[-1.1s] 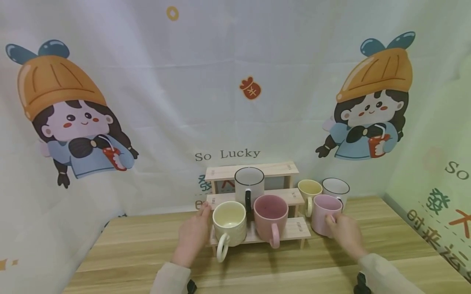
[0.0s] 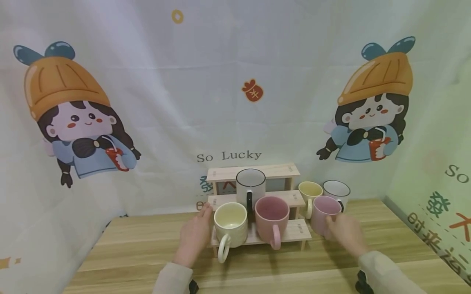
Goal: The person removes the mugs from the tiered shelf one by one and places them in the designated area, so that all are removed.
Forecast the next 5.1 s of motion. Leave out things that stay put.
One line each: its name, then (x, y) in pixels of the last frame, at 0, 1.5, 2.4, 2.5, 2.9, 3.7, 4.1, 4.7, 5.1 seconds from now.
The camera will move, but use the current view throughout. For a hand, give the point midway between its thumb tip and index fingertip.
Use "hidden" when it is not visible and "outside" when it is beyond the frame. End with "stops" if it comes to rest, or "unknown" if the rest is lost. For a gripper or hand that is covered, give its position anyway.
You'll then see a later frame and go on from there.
white mug with black rim: (251, 187) (251, 187) (251, 187) (251, 187) (250, 186) (251, 186) (249, 184) (251, 178) (259, 172)
right hand: (319, 218) (274, 196) (251, 193) (250, 193) (243, 194) (244, 191) (245, 189) (248, 182) (256, 179)

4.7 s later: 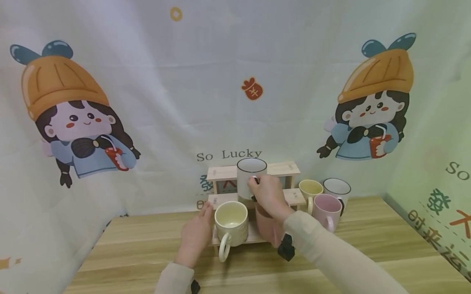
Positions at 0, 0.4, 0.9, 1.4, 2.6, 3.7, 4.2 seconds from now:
white mug with black rim: (251, 177) (259, 171) (277, 168) (293, 168) (341, 179) (365, 198) (360, 210)
right hand: (249, 181) (256, 178) (271, 177) (288, 177) (333, 187) (355, 203) (351, 213)

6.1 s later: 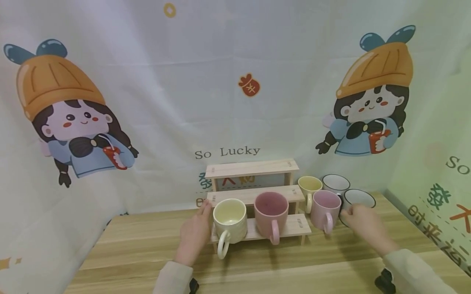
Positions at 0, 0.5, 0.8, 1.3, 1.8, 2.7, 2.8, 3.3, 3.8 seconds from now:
large dusty pink mug: (271, 214) (271, 214) (271, 214) (271, 214) (271, 214) (277, 217) (279, 219) (300, 225) (326, 230)
right hand: (333, 212) (317, 214) (308, 217) (293, 218) (271, 223) (279, 225) (281, 226) (302, 231) (326, 235)

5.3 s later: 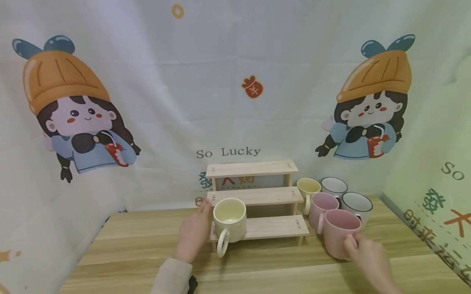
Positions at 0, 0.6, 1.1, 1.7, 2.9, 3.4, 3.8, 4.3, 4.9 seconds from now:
right hand: (339, 236) (337, 237) (334, 239) (322, 229) (260, 238) (233, 242) (221, 248) (224, 246) (247, 233)

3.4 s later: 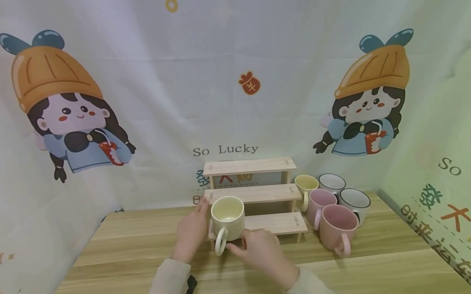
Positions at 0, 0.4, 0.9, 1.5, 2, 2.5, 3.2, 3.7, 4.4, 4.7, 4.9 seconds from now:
large cream mug: (228, 217) (228, 217) (229, 217) (236, 217) (237, 218) (240, 220) (259, 224) (284, 218) (333, 212) (357, 208) (373, 208)
right hand: (231, 241) (219, 247) (222, 245) (245, 231) (245, 227) (249, 230) (268, 233) (291, 232) (340, 232) (361, 229) (376, 228)

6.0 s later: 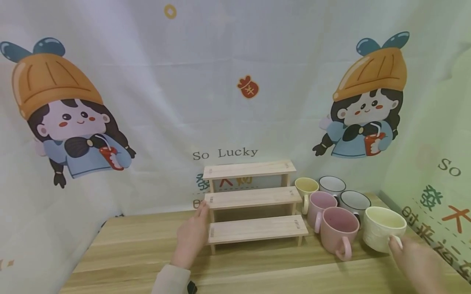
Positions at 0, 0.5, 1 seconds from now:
right hand: (382, 237) (376, 240) (370, 244)

